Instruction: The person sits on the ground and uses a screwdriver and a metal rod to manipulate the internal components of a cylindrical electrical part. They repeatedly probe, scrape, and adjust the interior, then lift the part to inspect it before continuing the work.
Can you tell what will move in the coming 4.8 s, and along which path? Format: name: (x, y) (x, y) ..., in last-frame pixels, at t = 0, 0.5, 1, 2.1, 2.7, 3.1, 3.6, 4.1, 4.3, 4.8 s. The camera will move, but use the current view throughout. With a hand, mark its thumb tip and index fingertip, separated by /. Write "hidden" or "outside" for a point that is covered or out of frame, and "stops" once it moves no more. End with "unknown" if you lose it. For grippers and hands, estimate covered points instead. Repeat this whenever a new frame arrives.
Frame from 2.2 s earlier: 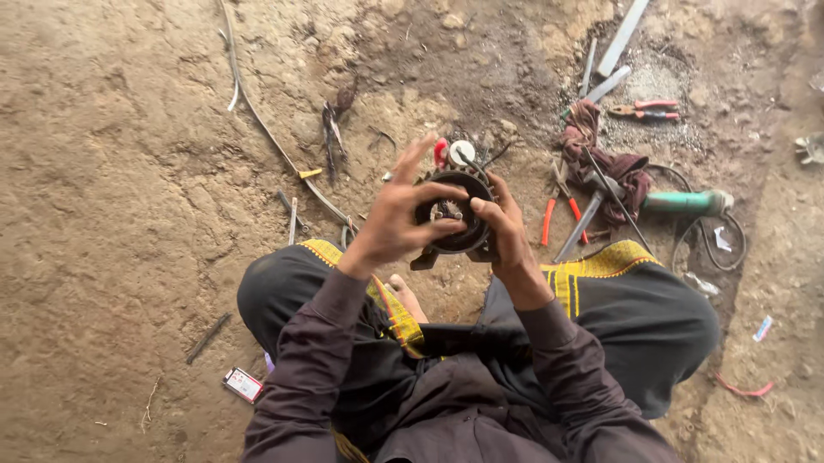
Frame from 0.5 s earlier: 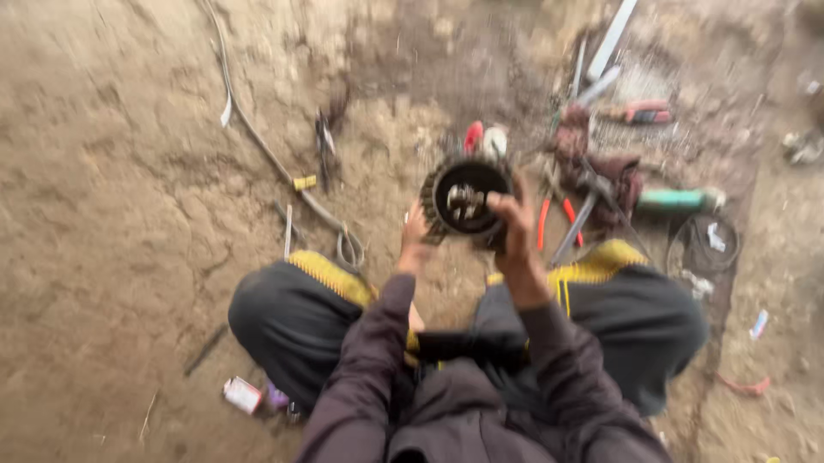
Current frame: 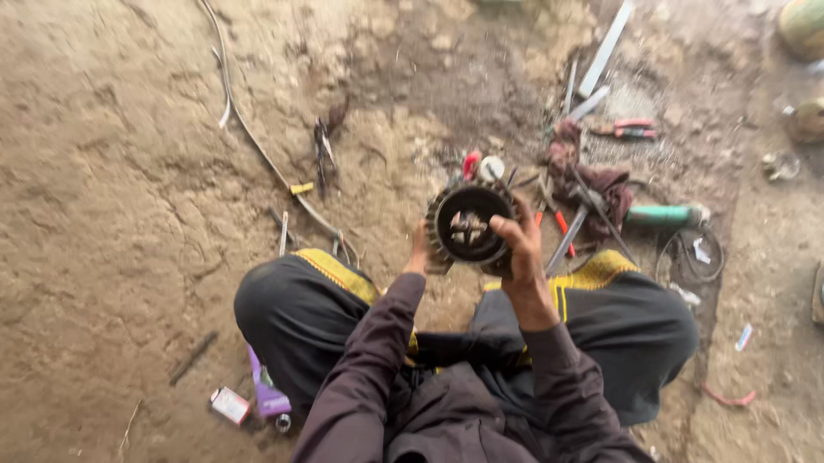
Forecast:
finned cylindrical motor housing: (471, 224) (466, 210) (471, 210) (463, 236) (516, 264) (467, 215) (486, 240) (514, 236) (453, 224) (439, 244)
dark bundle of winding wire: (469, 228) (461, 213) (467, 212) (459, 241) (504, 259) (480, 207) (486, 244) (499, 234) (449, 230) (434, 248)
left hand: (441, 211)/(453, 211) (459, 229)/(455, 211) (459, 229)/(460, 224) (440, 227)/(448, 217) (457, 233)/(472, 227) (458, 234)/(458, 221) (471, 236)/(472, 241) (462, 231)/(471, 222) (444, 232)/(445, 224) (440, 208)/(445, 196)
right hand: (498, 220)/(501, 189) (492, 223)/(503, 181) (497, 223)/(502, 186) (494, 246)/(491, 212) (563, 291)/(576, 224) (504, 225)/(503, 194) (514, 254)/(515, 220) (565, 268)/(581, 204) (484, 234)/(492, 193) (461, 254)/(464, 215)

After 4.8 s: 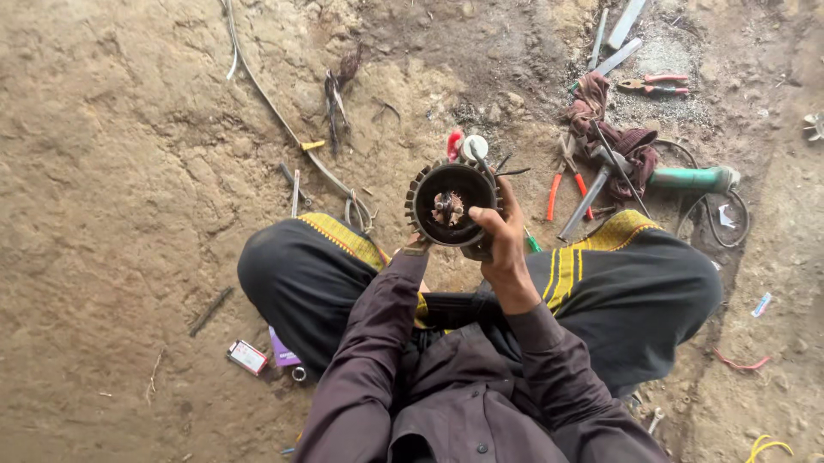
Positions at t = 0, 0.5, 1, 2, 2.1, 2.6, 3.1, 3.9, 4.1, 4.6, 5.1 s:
finned cylindrical motor housing: (453, 203) (556, 184) (488, 177) (475, 178) (477, 180) (483, 210) (482, 203) (515, 178) (532, 187) (473, 170) (522, 185)
dark bundle of winding wire: (448, 207) (547, 199) (490, 177) (485, 179) (471, 182) (479, 214) (472, 206) (511, 189) (521, 199) (470, 172) (503, 184)
left hand: (455, 166)/(460, 154) (495, 196)/(501, 183) (459, 208)/(458, 194) (472, 193)/(470, 180) (472, 198)/(468, 180) (492, 191)/(495, 179) (487, 200)/(493, 189) (487, 196)/(494, 184) (487, 202)/(496, 192) (466, 195)/(468, 189) (471, 223)/(470, 181)
right hand: (476, 212)/(480, 173) (586, 226)/(584, 222) (514, 189)/(522, 160) (502, 183)/(510, 150) (501, 189)/(513, 161) (508, 223)/(512, 183) (503, 214)/(519, 179) (520, 216)/(544, 184) (561, 207)/(561, 206) (498, 183)/(511, 153) (562, 220)/(577, 163)

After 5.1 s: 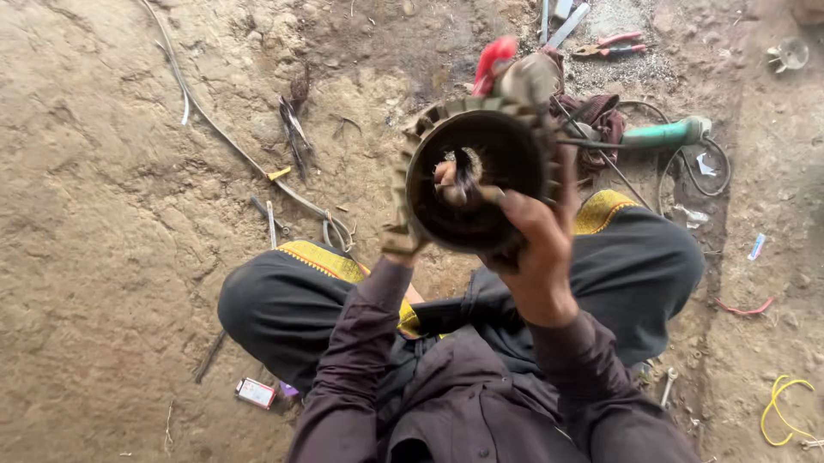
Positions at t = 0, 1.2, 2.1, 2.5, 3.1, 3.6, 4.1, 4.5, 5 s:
finned cylindrical motor housing: (482, 177) (474, 174) (444, 184) (459, 203) (435, 196) (483, 179) (433, 186) (433, 202) (475, 224)
dark bundle of winding wire: (462, 180) (469, 176) (442, 182) (452, 201) (437, 199) (488, 178) (433, 186) (436, 205) (486, 230)
left hand: (446, 222)/(436, 181) (442, 177)/(442, 157) (447, 202)/(448, 194) (460, 200)/(461, 184) (450, 191)/(449, 177) (471, 176)/(470, 166) (447, 201)/(446, 191) (448, 194)/(447, 186) (464, 234)/(467, 228)
right hand: (516, 211)/(523, 149) (505, 197)/(523, 143) (463, 198)/(473, 159) (486, 218)/(495, 166) (462, 197)/(460, 174) (512, 191)/(512, 151) (461, 191)/(459, 165) (461, 209)/(462, 181) (538, 240)/(534, 180)

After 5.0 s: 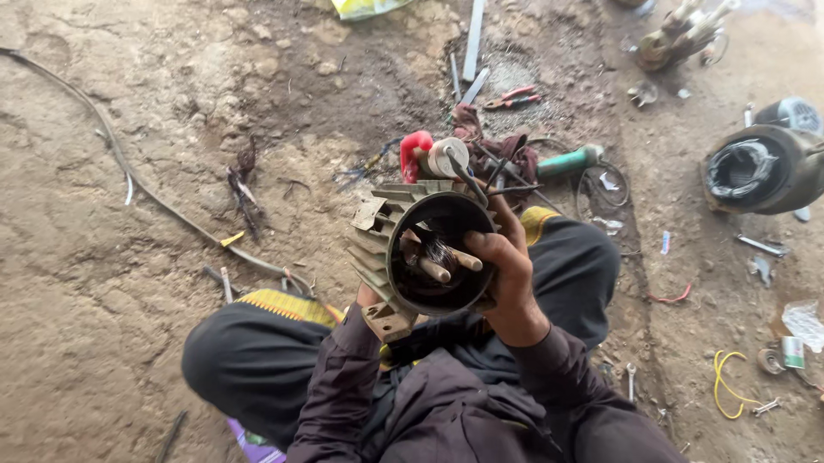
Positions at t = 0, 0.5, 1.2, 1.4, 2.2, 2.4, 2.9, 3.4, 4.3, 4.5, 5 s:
finned cylindrical motor housing: (427, 251) (383, 257) (435, 224) (398, 223) (402, 230) (394, 233) (369, 228) (365, 239) (360, 212) (359, 206) (360, 202)
dark bundle of winding wire: (438, 255) (380, 262) (440, 229) (408, 211) (404, 227) (387, 230) (361, 220) (367, 228) (361, 218) (351, 210) (358, 195)
left hand: (420, 268)/(422, 262) (405, 217)/(405, 211) (423, 226)/(423, 223) (404, 233)/(404, 232) (348, 242)/(341, 230) (405, 246)/(383, 195) (387, 215)/(381, 207) (397, 236)/(371, 230) (381, 205)/(366, 213) (376, 196)/(360, 207) (386, 183)/(362, 191)
right hand: (478, 243)/(466, 197) (402, 247)/(397, 227) (467, 221)/(462, 187) (422, 212)/(413, 198) (422, 212)/(413, 202) (406, 213)/(393, 199) (400, 267)/(393, 242) (377, 273)/(375, 261) (410, 227)/(413, 173) (410, 215)/(410, 165) (421, 210)/(416, 193)

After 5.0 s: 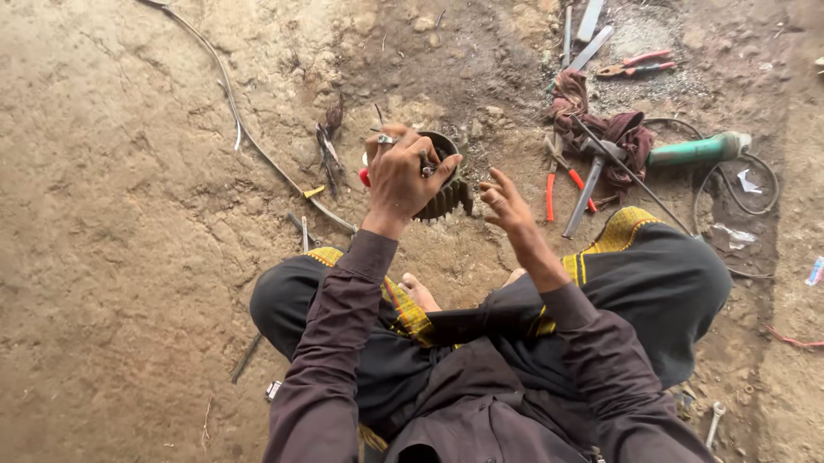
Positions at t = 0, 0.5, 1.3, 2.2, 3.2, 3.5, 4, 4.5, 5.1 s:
finned cylindrical motor housing: (427, 175) (429, 192) (418, 182) (423, 183) (471, 182) (440, 206) (443, 217) (464, 187) (485, 216)
left hand: (457, 158)/(432, 164) (446, 156)/(444, 153) (446, 137)/(439, 162) (436, 114)/(437, 139) (547, 145)/(562, 142) (496, 158)/(506, 167) (498, 179)/(505, 191) (535, 162)/(554, 164) (551, 196)/(558, 200)
right hand: (493, 191)/(495, 169) (483, 196)/(471, 187) (485, 199)/(480, 189) (508, 201)/(505, 188) (529, 194)/(528, 177) (534, 189)/(530, 178) (533, 197)/(529, 185) (585, 217)/(580, 199) (569, 215)/(560, 202)

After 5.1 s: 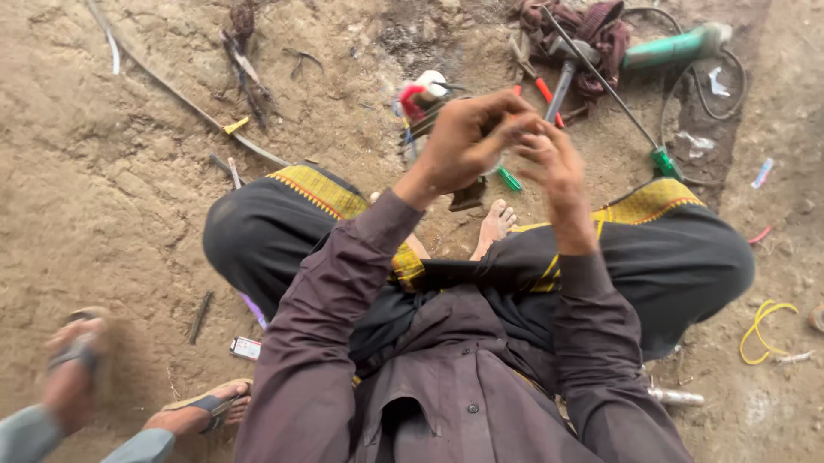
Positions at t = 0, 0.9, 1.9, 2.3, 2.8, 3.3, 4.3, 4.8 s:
finned cylindrical motor housing: (444, 144) (447, 128) (435, 163) stops
dark bundle of winding wire: hidden hidden hidden (476, 139) (493, 123) (749, 87) (620, 145) (485, 148)
long green-handled screwdriver: (610, 90) (610, 90) (610, 90) (610, 90) (610, 90) (610, 90) (640, 96) (627, 103)
left hand: (525, 122)/(533, 125) (501, 83)/(514, 95) (502, 91)/(519, 108) (457, 136)/(467, 93) (461, 140)/(476, 100) (499, 129)/(490, 125) (537, 96)/(541, 80) (457, 172)/(473, 159)
right hand: (541, 138)/(529, 120) (471, 133)/(477, 102) (483, 150)/(484, 118) (457, 152)/(458, 129) (512, 135)/(515, 120) (723, 103)/(721, 99) (634, 122)/(627, 115) (496, 163)/(488, 153)

